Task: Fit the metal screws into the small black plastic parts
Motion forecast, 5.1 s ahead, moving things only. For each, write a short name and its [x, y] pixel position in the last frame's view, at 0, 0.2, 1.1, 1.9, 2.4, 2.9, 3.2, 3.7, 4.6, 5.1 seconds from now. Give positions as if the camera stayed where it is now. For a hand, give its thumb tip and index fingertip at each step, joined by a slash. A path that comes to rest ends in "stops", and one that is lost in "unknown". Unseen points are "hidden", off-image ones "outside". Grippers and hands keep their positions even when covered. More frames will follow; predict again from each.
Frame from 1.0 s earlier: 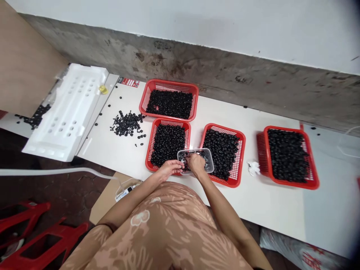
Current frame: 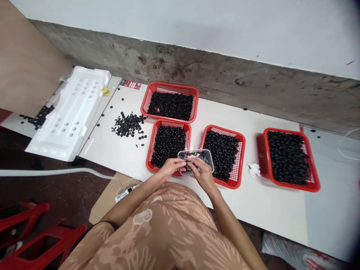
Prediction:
small black plastic part: [186, 161] [187, 163] [189, 163] [189, 163] [189, 164] [190, 166] [190, 167] [180, 161] [183, 161] [186, 160]
left hand: [187, 164]/[189, 163] [189, 166]/[190, 165] [188, 167]/[190, 162] [189, 164]/[190, 161] [189, 164]/[190, 168] [189, 170]/[189, 176] [189, 169]/[190, 170] [179, 163]/[181, 162] [183, 164]/[183, 163] [183, 164]/[186, 160]
right hand: [190, 163]/[185, 159] [190, 164]/[186, 161] [194, 166]/[190, 163] [189, 167]/[189, 160] [186, 166]/[187, 160] [185, 173]/[184, 167] [195, 169]/[195, 164] [194, 161]/[191, 161] [183, 158]/[186, 159] [186, 162]/[184, 165]

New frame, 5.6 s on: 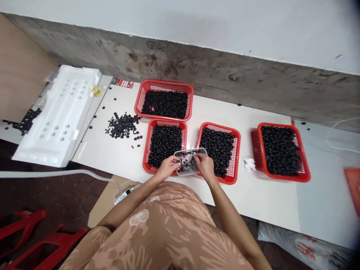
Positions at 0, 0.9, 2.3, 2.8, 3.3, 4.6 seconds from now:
small black plastic part: [179, 161] [181, 163] [186, 170] [181, 161] [181, 165] [186, 163]
left hand: [181, 164]/[180, 162] [183, 167]/[179, 163] [184, 174]/[190, 165] [181, 165]/[182, 161] [181, 166]/[181, 165] [188, 167]/[187, 166]
right hand: [195, 157]/[193, 156] [186, 164]/[187, 165] [186, 174]/[184, 166] [191, 156]/[189, 156] [187, 155]/[187, 155] [190, 159]/[189, 159]

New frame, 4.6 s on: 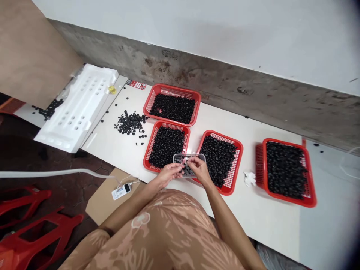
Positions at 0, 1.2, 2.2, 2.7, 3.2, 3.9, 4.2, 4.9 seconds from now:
small black plastic part: [183, 164] [186, 165] [186, 170] [186, 170] [186, 171] [187, 174] [187, 174] [188, 179]
left hand: [183, 168]/[184, 168] [188, 172]/[187, 162] [187, 175]/[188, 165] [187, 173]/[186, 163] [187, 174]/[188, 173] [188, 176]/[189, 179] [189, 177]/[189, 178] [187, 177]/[190, 181]
right hand: [187, 161]/[186, 162] [189, 167]/[186, 167] [191, 172]/[187, 172] [186, 177]/[186, 168] [184, 176]/[184, 167] [186, 177]/[185, 169] [185, 178]/[184, 170] [188, 181]/[186, 176]

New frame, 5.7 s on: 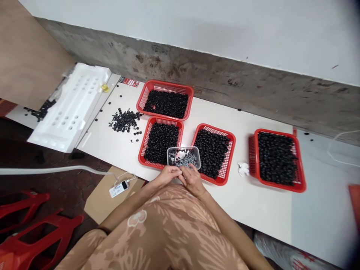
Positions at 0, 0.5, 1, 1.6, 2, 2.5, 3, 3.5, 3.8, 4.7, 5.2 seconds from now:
small black plastic part: hidden hidden [171, 156] [175, 157] [169, 158] [170, 163] [170, 164] [175, 164] [175, 163] [173, 165] [171, 166]
left hand: [183, 172]/[182, 178] [180, 176]/[180, 174] [175, 172]/[175, 170] [175, 160]/[177, 154] [171, 160]/[171, 156] [171, 165]/[170, 163] [170, 166]/[170, 162] [176, 167]/[175, 162] [176, 168]/[174, 156] [174, 170]/[172, 160] [171, 168]/[170, 166]
right hand: [180, 173]/[178, 168] [204, 150]/[199, 149] [172, 156]/[173, 155] [176, 157]/[178, 161] [181, 156]/[179, 156] [179, 157]/[178, 157] [177, 156]/[177, 158] [178, 161]/[177, 162] [177, 162]/[175, 163] [175, 170]/[172, 166] [180, 157]/[181, 157]

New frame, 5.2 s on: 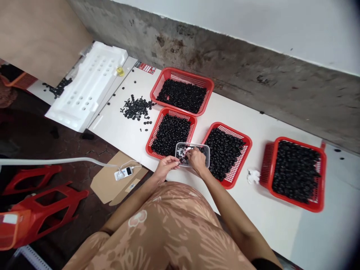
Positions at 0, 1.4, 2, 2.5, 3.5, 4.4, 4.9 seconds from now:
small black plastic part: [179, 160] [192, 160] [192, 161] [191, 161] [189, 166] hidden hidden
left hand: [179, 163]/[178, 160] [190, 161]/[192, 160] [191, 165]/[192, 158] [191, 165]/[189, 155] [191, 166]/[190, 170] [181, 158]/[180, 157] [177, 159]/[177, 157]
right hand: [189, 153]/[189, 153] [196, 161]/[192, 160] [197, 162]/[193, 160] [192, 165]/[190, 160] [187, 168]/[188, 164] [222, 144]/[216, 147] [180, 154]/[178, 151]

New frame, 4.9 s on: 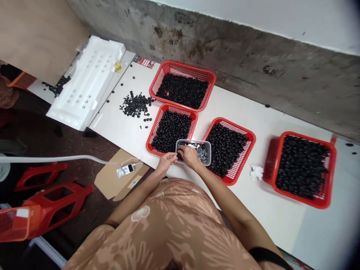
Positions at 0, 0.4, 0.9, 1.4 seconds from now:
left hand: [177, 156]/[177, 154] [179, 156]/[178, 155] [182, 160]/[182, 158] [183, 161]/[182, 160]
right hand: [180, 150]/[179, 148] [180, 151]/[182, 150] [187, 159]/[185, 157] [193, 148]/[192, 149]

